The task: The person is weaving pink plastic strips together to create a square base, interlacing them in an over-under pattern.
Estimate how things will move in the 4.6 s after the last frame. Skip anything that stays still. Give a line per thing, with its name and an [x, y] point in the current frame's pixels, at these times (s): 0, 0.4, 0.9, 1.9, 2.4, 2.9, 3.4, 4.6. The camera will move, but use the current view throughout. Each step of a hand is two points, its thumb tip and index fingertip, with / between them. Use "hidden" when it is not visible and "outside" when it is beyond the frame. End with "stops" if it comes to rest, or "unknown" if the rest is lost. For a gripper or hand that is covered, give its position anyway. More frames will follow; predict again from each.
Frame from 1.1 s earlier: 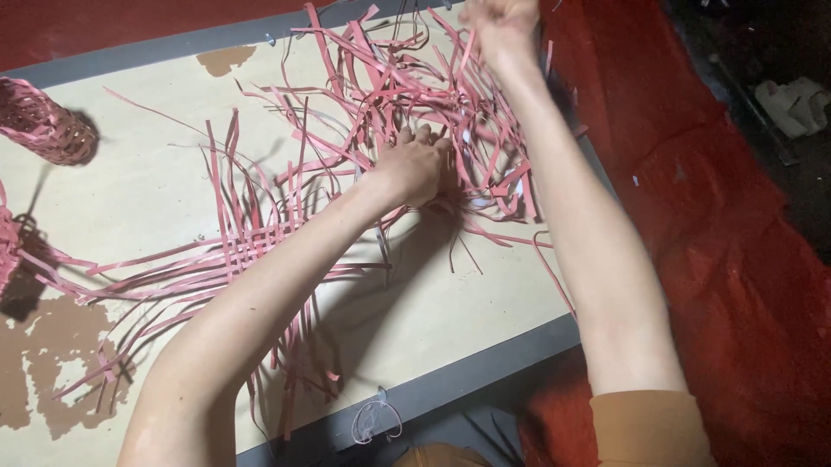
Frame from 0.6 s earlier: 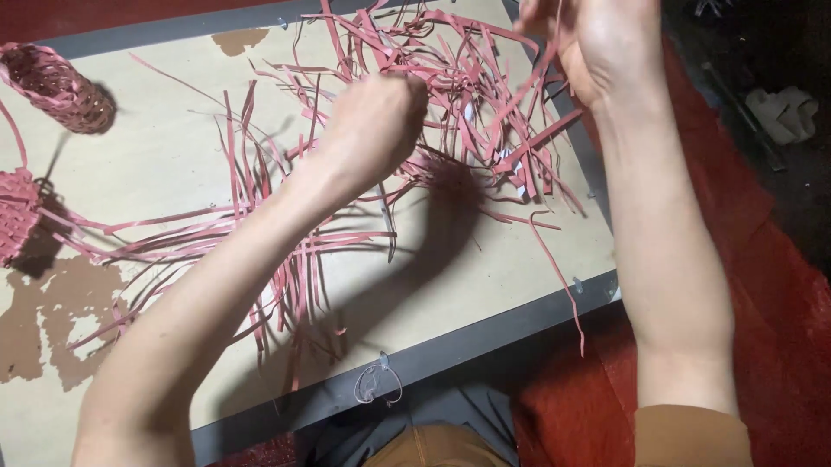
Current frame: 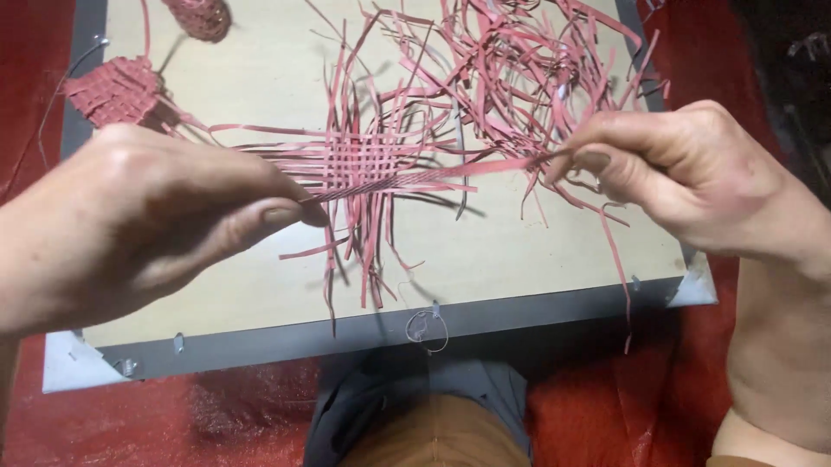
single pink plastic strip: [422, 176] [389, 179] [370, 144] [281, 130] [231, 124] [243, 118] [244, 119] [283, 145]
left hand: [283, 218]/[308, 205] [254, 222]/[292, 230] [206, 194]/[239, 166] [211, 198]/[219, 114] [179, 190]/[178, 165] [228, 139]/[256, 144] [302, 94]/[322, 89] [328, 97]/[330, 97]
right hand: [584, 164]/[554, 164] [568, 157]/[547, 162] [540, 126]/[592, 186] [367, 118]/[365, 136] [348, 91]/[332, 98] [354, 183]/[342, 154] [335, 162]/[307, 135] [336, 192]/[326, 161]

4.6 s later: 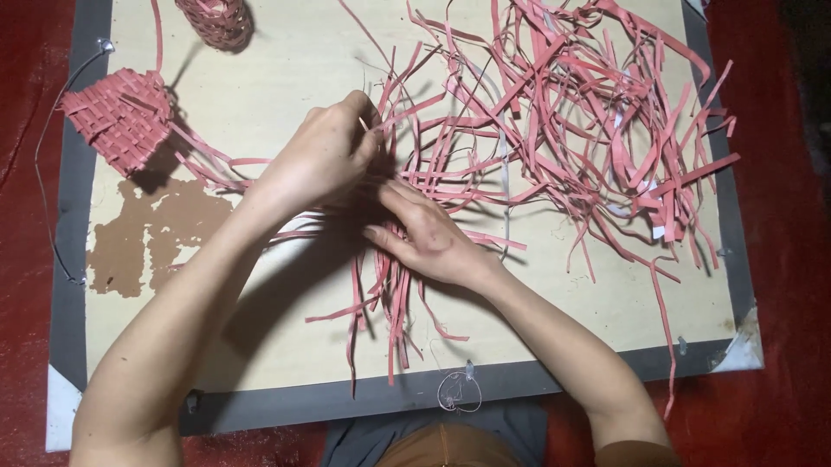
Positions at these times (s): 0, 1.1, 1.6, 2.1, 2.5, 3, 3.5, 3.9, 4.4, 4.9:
single pink plastic strip: [318, 182] [299, 216] [331, 196] [330, 188] [341, 192] [358, 188] stops
left hand: [372, 131]/[373, 129] [370, 157]/[385, 159] [403, 166]/[414, 166] [391, 155]/[399, 160] [408, 150]/[420, 151] [412, 168]/[426, 160] [408, 165]/[421, 156] [414, 161]/[422, 162] [407, 159]/[412, 160] [410, 155]/[423, 155]
right hand: [372, 232]/[362, 195] [422, 200]/[399, 194] [387, 240]/[375, 218] [407, 226]/[390, 209] [450, 199]/[436, 167] [440, 186]/[453, 150] [444, 184]/[450, 165] [448, 174]/[448, 162] [445, 181]/[442, 167] [444, 194]/[453, 165]

